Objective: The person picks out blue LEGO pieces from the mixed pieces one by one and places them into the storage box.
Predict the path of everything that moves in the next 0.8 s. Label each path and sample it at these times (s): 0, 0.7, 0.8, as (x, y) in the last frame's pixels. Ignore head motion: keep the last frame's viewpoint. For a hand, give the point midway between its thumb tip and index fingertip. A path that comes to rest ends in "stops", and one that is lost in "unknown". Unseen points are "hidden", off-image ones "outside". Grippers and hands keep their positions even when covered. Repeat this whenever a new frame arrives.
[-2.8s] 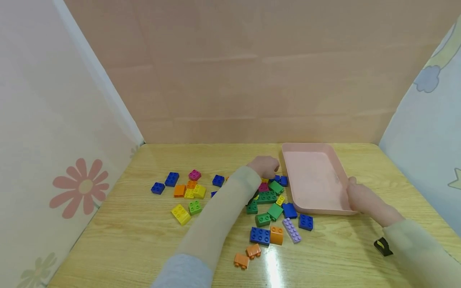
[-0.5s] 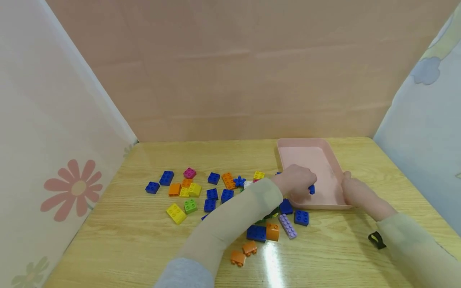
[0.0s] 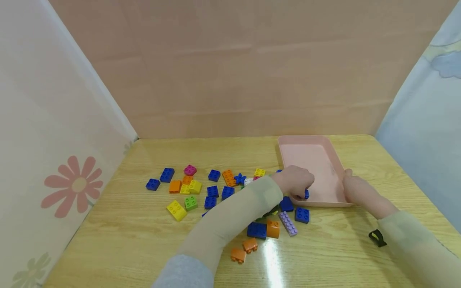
left hand: (310, 194) (308, 190) (307, 183)

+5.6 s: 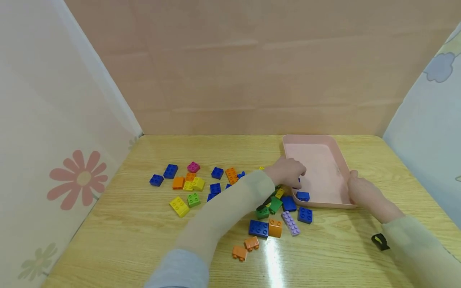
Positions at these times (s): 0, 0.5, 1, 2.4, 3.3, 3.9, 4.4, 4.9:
tall blue square brick: (289, 204) (289, 204) (289, 204) (290, 203) (290, 204) (288, 207) (308, 192) (321, 180)
left hand: (308, 184) (305, 184) (296, 188) (295, 208) (295, 211) (298, 212) (316, 197) (327, 185)

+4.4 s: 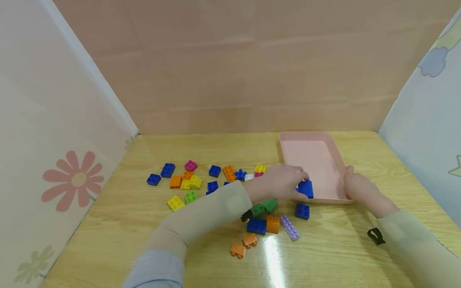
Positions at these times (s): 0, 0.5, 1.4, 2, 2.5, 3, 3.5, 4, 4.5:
tall blue square brick: (305, 189) (318, 176) (315, 191) stops
blue four-stud brick: (303, 211) (303, 211) (303, 211) (303, 211) (303, 211) (303, 211) (308, 210) (314, 208) (320, 207)
left hand: (314, 193) (324, 181) (318, 194) (322, 193) (318, 193) (315, 214) (315, 218) (311, 217) (328, 205)

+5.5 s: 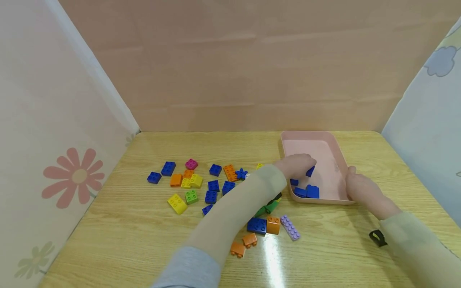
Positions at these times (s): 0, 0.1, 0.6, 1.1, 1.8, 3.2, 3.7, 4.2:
blue six-stud brick: (257, 226) (257, 226) (257, 226) (257, 226) (257, 226) (259, 227) (260, 219) (288, 176)
left hand: (317, 175) (315, 177) (312, 177) (307, 173) (265, 201) (261, 230) (263, 222) (291, 179)

